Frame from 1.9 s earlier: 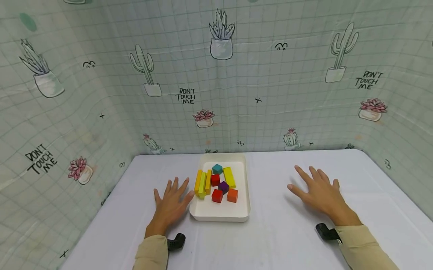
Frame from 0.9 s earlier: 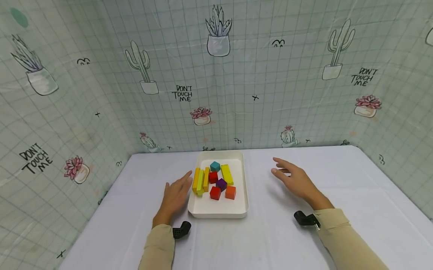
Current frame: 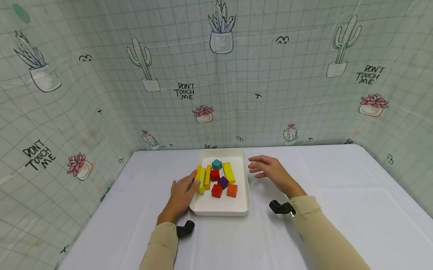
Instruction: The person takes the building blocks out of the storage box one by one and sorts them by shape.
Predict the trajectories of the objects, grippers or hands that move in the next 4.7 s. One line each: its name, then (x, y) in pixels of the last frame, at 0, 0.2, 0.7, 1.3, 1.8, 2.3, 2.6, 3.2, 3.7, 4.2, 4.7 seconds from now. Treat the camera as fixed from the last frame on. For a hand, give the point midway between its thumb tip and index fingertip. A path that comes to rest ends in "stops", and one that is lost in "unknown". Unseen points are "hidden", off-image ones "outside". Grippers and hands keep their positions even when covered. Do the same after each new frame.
purple cube: (223, 182) (223, 182) (223, 182) (223, 182) (223, 182) (222, 183) (221, 183) (222, 183) (223, 181) (223, 176) (226, 168)
right hand: (252, 161) (246, 162) (233, 164) (225, 175) (223, 179) (222, 182) (222, 183) (222, 184) (223, 182) (224, 175) (226, 167)

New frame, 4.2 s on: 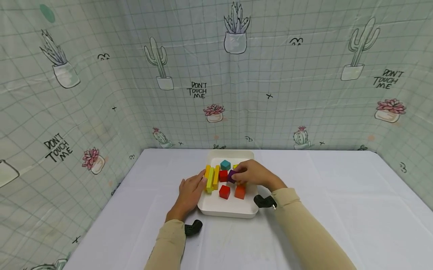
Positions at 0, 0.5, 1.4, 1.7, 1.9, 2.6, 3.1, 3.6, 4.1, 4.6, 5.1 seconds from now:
purple cube: (232, 176) (235, 168) (255, 159) (259, 160) (260, 160) (266, 162) (268, 164) stops
right hand: (234, 176) (237, 167) (255, 155) (258, 156) (260, 156) (268, 158) (269, 161) stops

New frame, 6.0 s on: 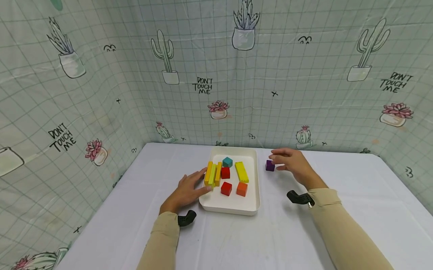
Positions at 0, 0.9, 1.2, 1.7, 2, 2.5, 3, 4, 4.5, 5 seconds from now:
right hand: (271, 155) (248, 167) (243, 168) (239, 179) (242, 182) (242, 186) stops

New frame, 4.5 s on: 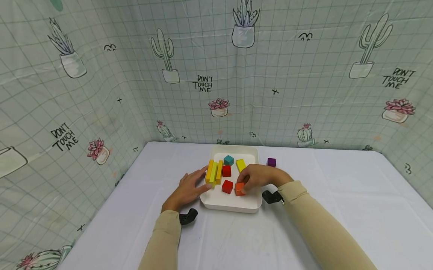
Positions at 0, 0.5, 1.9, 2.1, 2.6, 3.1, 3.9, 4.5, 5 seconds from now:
orange cube: (239, 189) (239, 187) (238, 173) (238, 173) (244, 168) (253, 164) (262, 164) (276, 160) (282, 158)
right hand: (242, 187) (241, 184) (240, 170) (239, 170) (245, 165) (254, 162) (262, 162) (278, 156) (284, 155)

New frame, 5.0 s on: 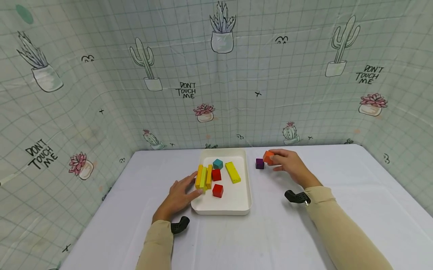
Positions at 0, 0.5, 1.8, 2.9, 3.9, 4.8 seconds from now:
right hand: (270, 154) (272, 156) (271, 159) (270, 160) (272, 153) (251, 160)

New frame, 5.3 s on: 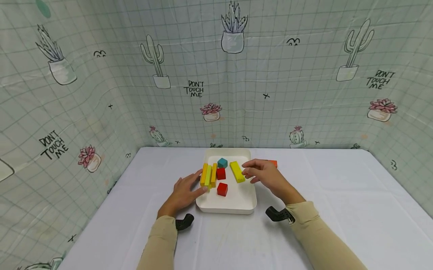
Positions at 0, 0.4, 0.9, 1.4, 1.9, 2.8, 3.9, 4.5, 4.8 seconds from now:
right hand: (246, 168) (242, 171) (238, 171) (230, 175) (227, 178) (224, 184) (224, 191) stops

